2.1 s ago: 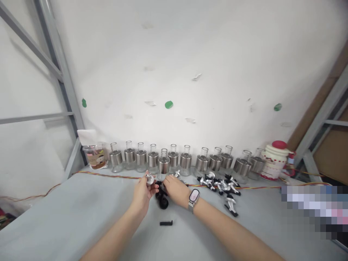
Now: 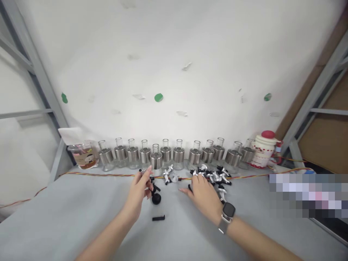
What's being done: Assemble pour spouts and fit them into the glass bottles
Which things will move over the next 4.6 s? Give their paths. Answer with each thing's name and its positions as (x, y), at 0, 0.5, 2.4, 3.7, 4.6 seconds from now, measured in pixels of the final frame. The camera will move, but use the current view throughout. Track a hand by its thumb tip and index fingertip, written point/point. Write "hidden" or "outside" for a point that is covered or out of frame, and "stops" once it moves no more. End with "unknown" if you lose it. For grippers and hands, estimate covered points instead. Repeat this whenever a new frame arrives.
silver pour spout with black base: (147, 178) (151, 179) (177, 216) (175, 210) (218, 166)
black spout lever: (190, 187) (185, 188) (180, 209) hidden hidden
left hand: (152, 171)/(152, 175) (156, 174)/(158, 172) (174, 199)/(182, 197) (173, 190)/(187, 194) (155, 177)/(151, 163)
right hand: (184, 188)/(189, 183) (189, 191)/(187, 195) (181, 210)/(185, 216) (181, 201)/(179, 209) (216, 164)/(216, 157)

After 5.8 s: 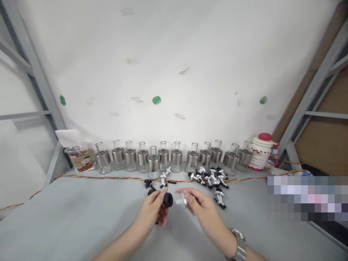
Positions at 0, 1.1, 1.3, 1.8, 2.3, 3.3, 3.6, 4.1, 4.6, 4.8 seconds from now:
silver pour spout top: (182, 201) (171, 217) (172, 219) (173, 225) (175, 218) (178, 212) (179, 211) hidden hidden hidden
black round spout stopper: (167, 199) (166, 215) (167, 219) (169, 222) (170, 219) (172, 212) (176, 210) (174, 207) (182, 202) (182, 202)
left hand: (167, 186)/(167, 200) (166, 198)/(167, 219) (167, 203)/(172, 219) (169, 205)/(174, 223) (172, 203)/(173, 217) (172, 197)/(176, 217) (174, 200)/(176, 214) (177, 204)/(170, 214) (176, 203)/(181, 211) (177, 204)/(183, 212)
right hand: (184, 192)/(179, 194) (186, 222)/(172, 222) (187, 225)/(172, 223) (180, 230)/(176, 235) (177, 211)/(177, 224) (179, 205)/(171, 206) (176, 216)/(169, 209) (176, 218)/(169, 201) (183, 206)/(176, 190) (186, 206)/(176, 191)

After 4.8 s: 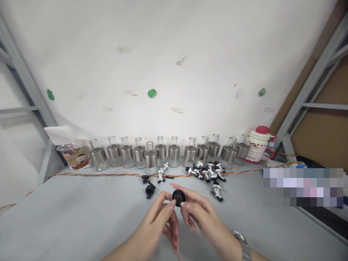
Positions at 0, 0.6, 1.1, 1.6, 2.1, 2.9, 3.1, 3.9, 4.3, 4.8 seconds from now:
silver pour spout top: hidden hidden hidden (171, 208) (172, 207) (175, 196) (175, 196) (177, 191) (193, 191) (184, 201)
black round spout stopper: (179, 198) (177, 208) (178, 208) (169, 200) (171, 199) (171, 190) (171, 190) (173, 193) (193, 195) (189, 203)
left hand: (174, 200)/(180, 207) (178, 207)/(174, 215) (181, 209)/(176, 217) (165, 190)/(174, 210) (167, 188)/(167, 209) (152, 195)/(148, 196) (149, 194)/(148, 195) (162, 192)/(158, 200) (164, 186)/(162, 195) (168, 193)/(164, 206)
right hand: (182, 201)/(173, 187) (178, 211)/(170, 213) (176, 212)/(176, 218) (171, 213)/(174, 223) (172, 210)/(180, 218) (174, 200)/(173, 203) (174, 200)/(174, 205) (183, 191)/(183, 195) (190, 181)/(190, 187) (184, 186)/(180, 195)

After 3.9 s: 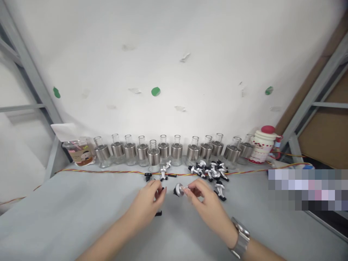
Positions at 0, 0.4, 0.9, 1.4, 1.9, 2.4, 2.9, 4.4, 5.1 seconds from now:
silver pour spout top: (181, 189) (196, 190) (187, 199) (188, 206) (188, 207) (187, 208) (162, 177) (160, 190) (170, 213)
black round spout stopper: (176, 191) (196, 194) (193, 201) hidden hidden hidden hidden (159, 201) (164, 220)
small black spout cap: hidden hidden (171, 196) (177, 209) (179, 210) hidden hidden hidden hidden
black spout lever: (172, 175) (172, 175) (172, 175) (172, 175) (172, 175) (172, 175) (173, 175) (183, 190) (179, 205)
left hand: (165, 190)/(161, 197) (167, 183)/(165, 193) (171, 191)/(167, 204) (177, 202)/(173, 216) (179, 203)/(179, 220) (189, 218)/(186, 225) (157, 177)/(163, 179) (168, 191)/(167, 188) (177, 193)/(178, 210)
right hand: (186, 189)/(186, 193) (193, 180)/(193, 186) (187, 184)/(183, 193) (184, 192)/(179, 193) (186, 191)/(181, 194) (186, 189)/(177, 195) (174, 178)/(173, 174) (185, 191)/(186, 191) (182, 204)/(180, 194)

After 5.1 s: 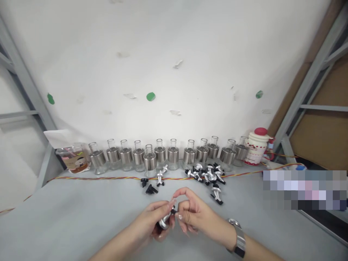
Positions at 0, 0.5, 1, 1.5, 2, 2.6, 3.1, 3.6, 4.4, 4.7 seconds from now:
silver pour spout top: (165, 220) (162, 217) (161, 212) (167, 218) (171, 234) (171, 237) (171, 235) (168, 236) (170, 232) (166, 234)
black round spout stopper: (159, 228) (157, 226) (159, 224) (161, 221) (164, 239) (165, 243) (165, 243) (161, 241) (163, 238) (158, 237)
black spout lever: (174, 211) (174, 208) (175, 211) (178, 215) (181, 219) (180, 220) (178, 223) (177, 220) (180, 223) hidden
left hand: (173, 199)/(174, 217) (174, 206)/(166, 217) (177, 208)/(166, 218) (183, 223)/(171, 217) (178, 213)/(181, 225) (181, 228)/(176, 225) (180, 228)/(175, 226) (179, 225)/(172, 225) (175, 217)/(177, 232) (173, 223)/(173, 235)
right hand: (177, 210)/(176, 200) (177, 213)/(177, 202) (177, 215)/(178, 207) (183, 202)/(187, 213) (182, 206)/(187, 221) (182, 205)/(185, 220) (181, 214)/(182, 210) (179, 212)/(180, 227) (180, 212)/(187, 230) (180, 215)/(186, 234)

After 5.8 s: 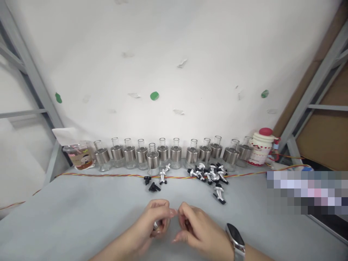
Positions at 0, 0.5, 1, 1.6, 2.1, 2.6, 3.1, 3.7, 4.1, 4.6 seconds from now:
silver pour spout top: (156, 225) (185, 181) (209, 169) hidden hidden hidden hidden hidden hidden hidden
black round spout stopper: hidden (180, 182) (206, 168) hidden hidden hidden hidden hidden hidden hidden
silver pour spout top: (163, 176) (163, 176) (163, 176) (159, 176) (182, 186) (186, 188) (179, 190) (181, 201) (175, 210) (172, 205)
black round spout stopper: (154, 188) (154, 188) (154, 188) (151, 188) (154, 185) (162, 186) (160, 188) (173, 199) (171, 212) (166, 205)
left hand: (174, 211)/(162, 219) (166, 187)/(172, 198) (144, 169)/(144, 163) (154, 188)/(154, 184) (159, 187)/(157, 186) (163, 185)/(167, 185) (164, 185)/(167, 181) (176, 202)/(174, 198) (172, 198)/(176, 214) (165, 193)/(170, 206)
right hand: (173, 234)/(183, 227) (194, 184)/(194, 191) (204, 168)/(208, 171) (163, 178)/(161, 174) (185, 187)/(183, 184) (186, 190)/(183, 187) (183, 189)/(175, 182) (184, 191)/(176, 183) (179, 209)/(171, 191) (178, 207)/(181, 219)

